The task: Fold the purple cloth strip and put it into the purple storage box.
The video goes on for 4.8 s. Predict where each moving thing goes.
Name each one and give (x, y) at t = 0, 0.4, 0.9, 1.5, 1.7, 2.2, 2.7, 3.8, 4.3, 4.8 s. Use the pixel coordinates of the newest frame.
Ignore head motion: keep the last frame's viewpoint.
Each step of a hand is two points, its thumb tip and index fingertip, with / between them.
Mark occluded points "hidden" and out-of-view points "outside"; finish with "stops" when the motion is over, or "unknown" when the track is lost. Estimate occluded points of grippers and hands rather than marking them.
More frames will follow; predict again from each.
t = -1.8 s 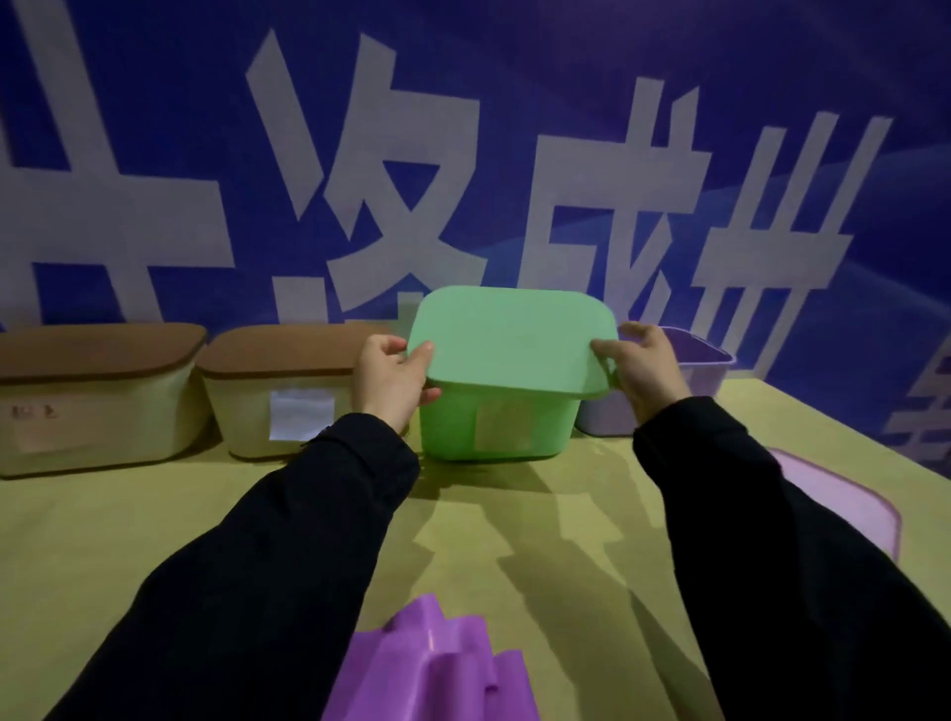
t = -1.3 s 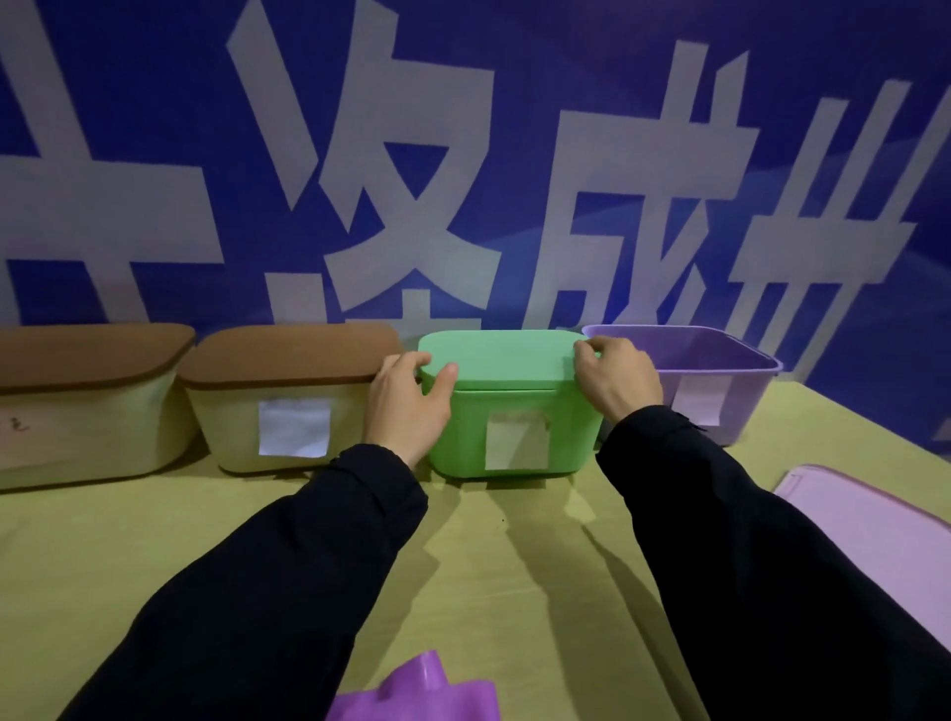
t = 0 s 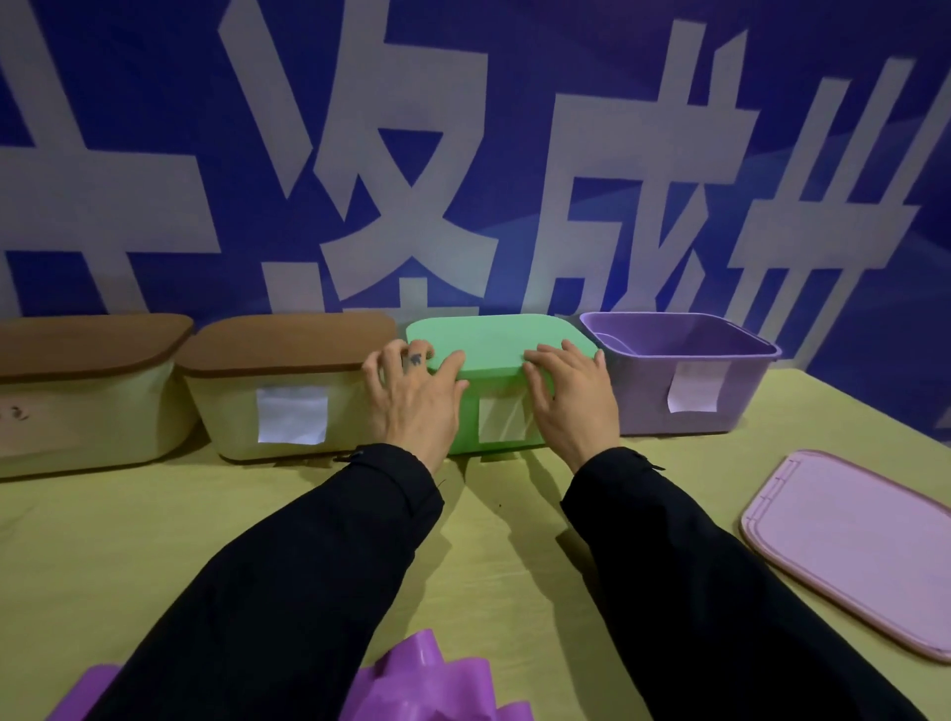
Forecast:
purple cloth strip: (438, 691) (438, 691) (438, 691) (438, 691) (248, 679) (314, 617) (386, 534) (408, 543) (348, 501) (313, 503)
left hand: (459, 381)/(453, 357) (446, 371)/(444, 331) (431, 400)/(433, 369) (191, 602)/(125, 631) (138, 653)/(43, 698) (179, 486)/(174, 491) (377, 366)/(374, 330) (405, 487)/(408, 467) (278, 422)/(297, 393) (196, 414)/(239, 399)
right hand: (528, 365)/(527, 356) (530, 380)/(520, 338) (494, 406)/(489, 357) (276, 564)/(268, 558) (234, 608)/(228, 599) (320, 541)/(309, 537) (377, 412)/(365, 412) (424, 417)/(418, 431) (322, 542)/(314, 540) (287, 600)/(287, 567)

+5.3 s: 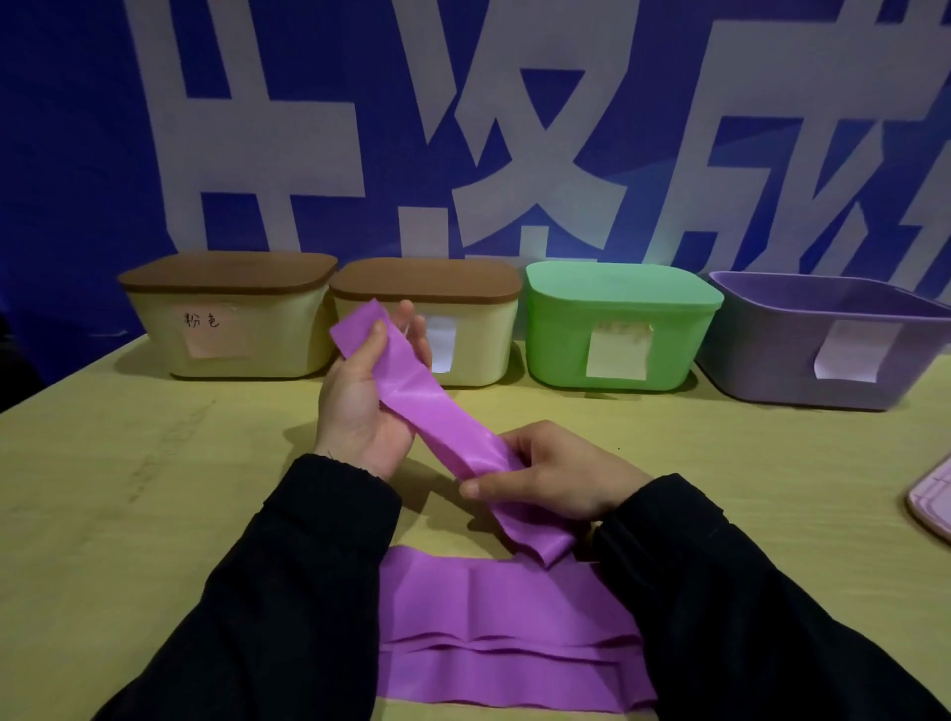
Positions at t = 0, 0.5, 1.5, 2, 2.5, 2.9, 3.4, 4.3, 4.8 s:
purple cloth strip: (453, 433) (454, 429) (521, 465) (522, 452) stops
left hand: (394, 321)/(400, 312) (367, 322)/(375, 315) (541, 393)/(557, 402) (516, 368)/(517, 357) (512, 357)/(510, 350) (515, 363)/(516, 354) (510, 371)/(523, 361) (512, 368)/(526, 356) (515, 375)/(529, 362)
right hand: (458, 498)/(475, 493) (482, 478)/(485, 479) (530, 370)/(523, 383) (525, 369)/(534, 354) (535, 368)/(528, 363) (534, 368)/(531, 367) (543, 368)/(529, 367) (533, 371)/(525, 358) (531, 372)/(527, 360)

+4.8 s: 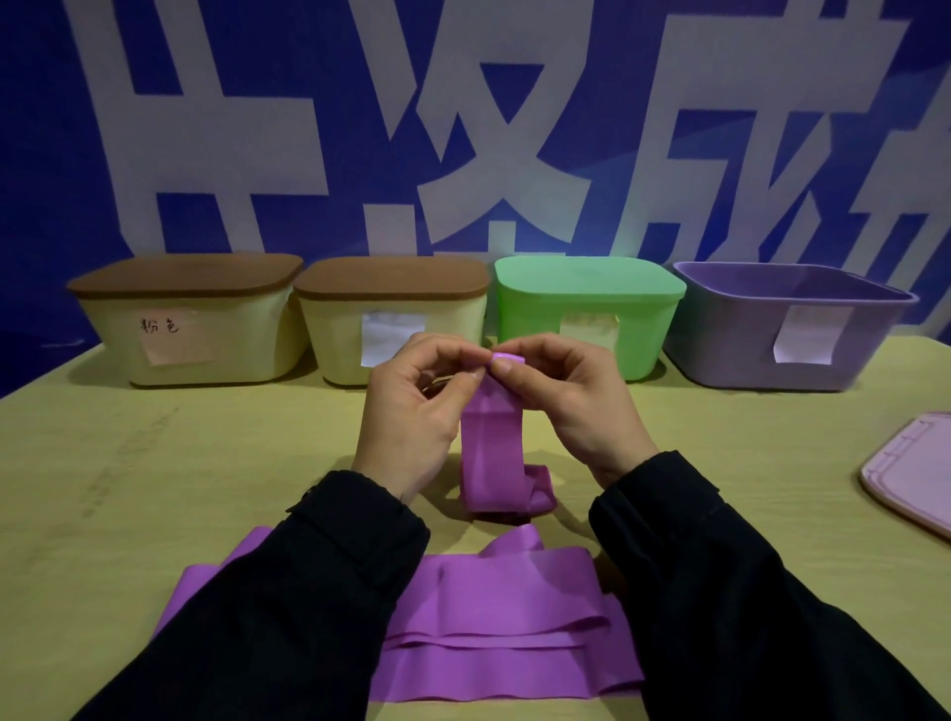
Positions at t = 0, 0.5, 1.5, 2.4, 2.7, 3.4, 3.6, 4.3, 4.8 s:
purple cloth strip: (493, 442) (493, 434) (495, 417) (527, 416) (526, 406) (520, 388) (515, 387) (511, 395) (507, 388)
left hand: (481, 369)/(492, 355) (479, 357)/(481, 341) (472, 335)/(485, 355) (482, 360)/(498, 348) (473, 359)/(487, 334) (482, 360)/(480, 333) (476, 352)/(487, 322) (494, 368)/(496, 339) (465, 343)/(476, 318)
right hand: (496, 366)/(492, 353) (505, 356)/(494, 345) (490, 364)/(489, 342) (502, 365)/(522, 359) (489, 370)/(490, 359) (504, 358)/(510, 354) (497, 361)/(498, 349) (492, 367)/(505, 362) (505, 361)/(507, 376)

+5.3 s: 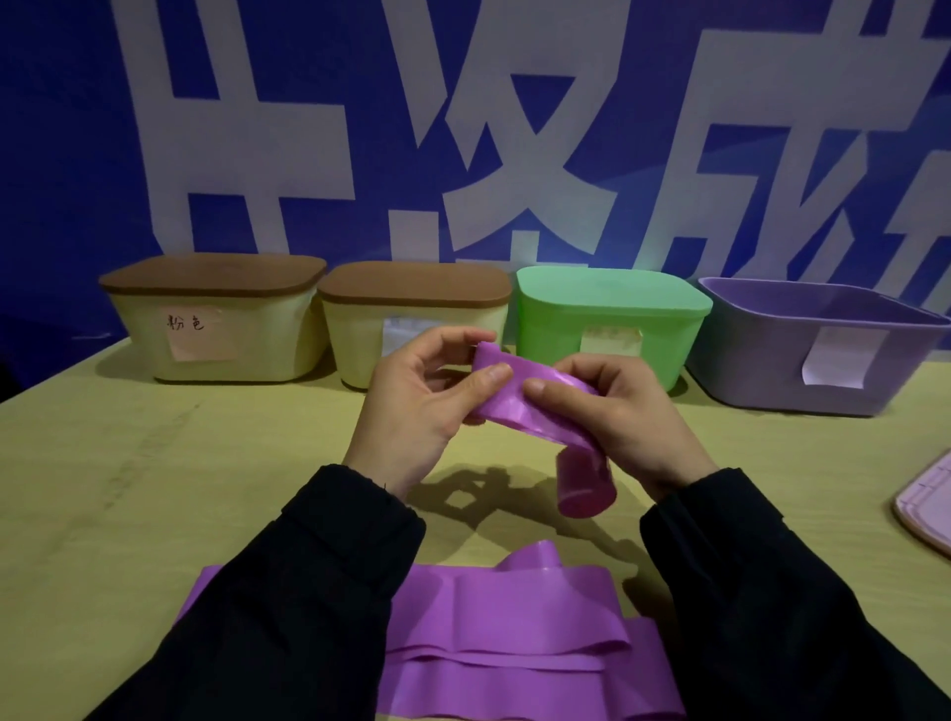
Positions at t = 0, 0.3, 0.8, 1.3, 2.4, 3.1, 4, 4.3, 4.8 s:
purple cloth strip: (530, 404) (530, 399) (531, 398) (525, 381) (524, 404) (529, 391) (533, 399) (534, 395) (528, 400)
left hand: (504, 369)/(495, 336) (498, 366)/(511, 344) (508, 377)/(509, 342) (505, 365)/(482, 339) (510, 383)/(508, 357) (518, 383)/(514, 343) (523, 377)/(528, 351) (513, 383)/(524, 355) (504, 377)/(526, 349)
right hand: (527, 387)/(534, 402) (519, 381)/(529, 391) (522, 382)/(535, 382) (544, 365)/(564, 381) (528, 383)/(544, 394) (528, 379)/(533, 375) (520, 388)/(529, 385) (523, 383)/(535, 379) (515, 389)/(523, 381)

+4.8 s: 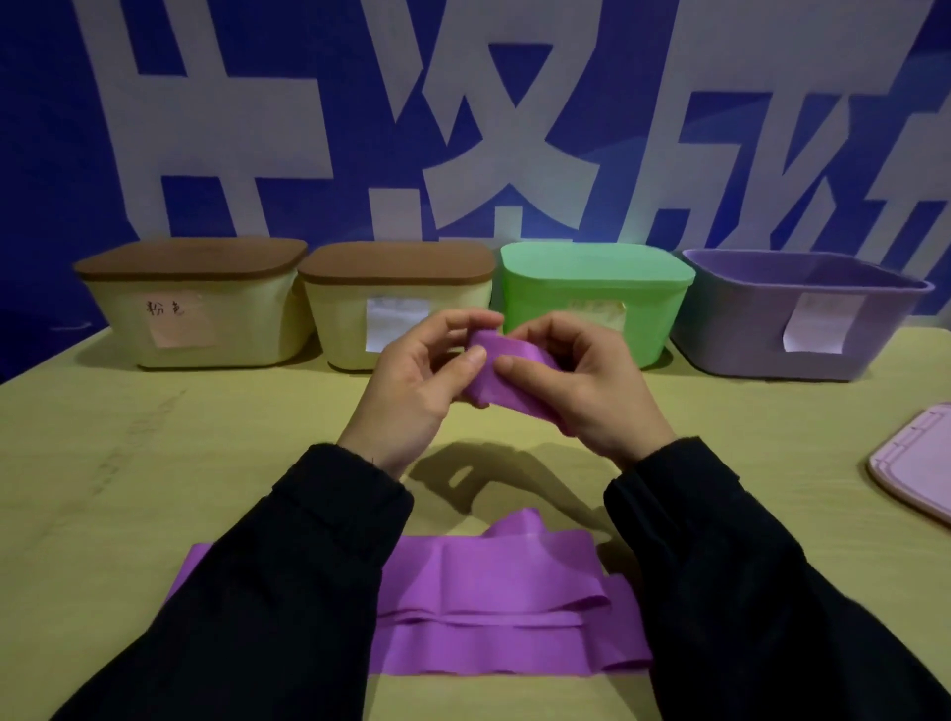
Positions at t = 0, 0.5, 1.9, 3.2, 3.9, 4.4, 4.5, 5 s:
purple cloth strip: (508, 373) (506, 354) (501, 351) (502, 347) (492, 355) (497, 349) (495, 350) (482, 363)
left hand: (484, 352)/(505, 322) (481, 336)/(479, 300) (492, 344)/(473, 314) (506, 354)/(484, 331) (491, 346)/(490, 318) (498, 354)/(497, 319) (493, 352)/(497, 314) (490, 351)/(490, 331)
right hand: (495, 363)/(504, 355) (521, 347)/(531, 330) (506, 344)/(502, 333) (523, 335)/(521, 326) (502, 352)/(504, 340) (510, 347)/(527, 338) (506, 349)/(523, 339) (502, 358)/(502, 350)

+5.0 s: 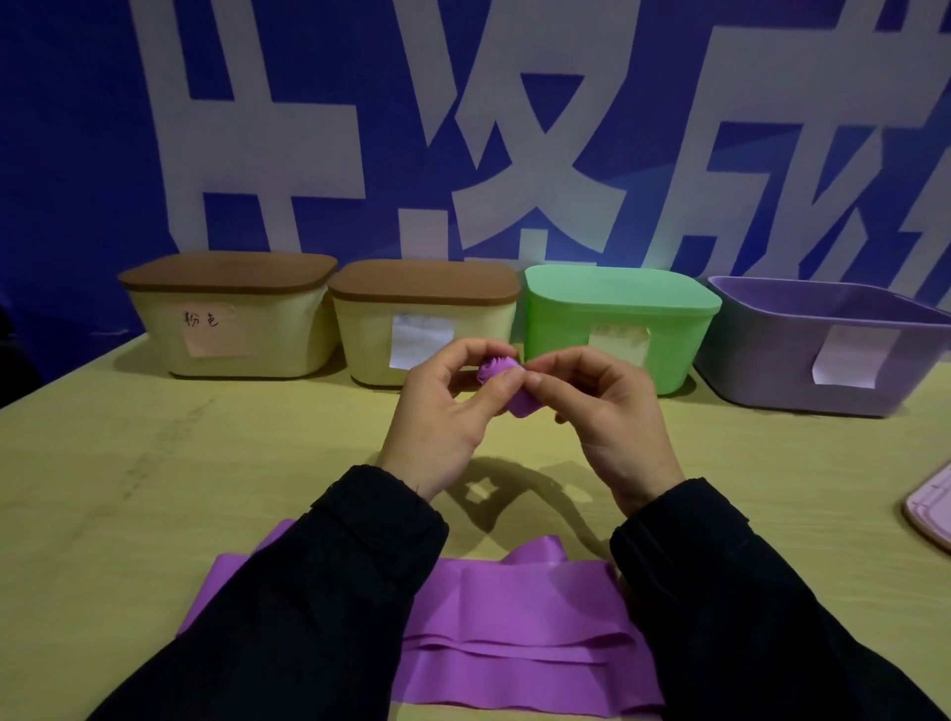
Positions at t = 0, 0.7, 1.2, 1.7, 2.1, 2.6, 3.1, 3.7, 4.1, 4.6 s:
purple cloth strip: (508, 384) (627, 329) (804, 293) hidden hidden hidden hidden hidden hidden hidden
purple cloth strip: (490, 604) (490, 604) (490, 604) (490, 604) (490, 604) (490, 604) (394, 532) (462, 462) (476, 463) (497, 466)
purple cloth strip: (490, 684) (490, 684) (490, 684) (490, 684) (490, 684) (490, 684) (490, 684) (520, 609) (497, 594) (486, 603)
left hand: (517, 372)/(517, 353) (626, 334)/(627, 309) (789, 301)/(791, 278) (778, 293)/(789, 289) (730, 310)/(734, 315) (364, 465)/(348, 483) (285, 542)/(253, 539) (490, 353)/(479, 356) (467, 415)/(450, 361) (476, 476)/(480, 450)
right hand: (528, 379)/(529, 372) (636, 337)/(656, 340) (803, 302)/(820, 299) (809, 289)/(811, 302) (752, 305)/(752, 319) (396, 510)/(401, 515) (385, 533)/(388, 537) (477, 401)/(463, 369) (450, 400)/(455, 416) (477, 352)/(479, 363)

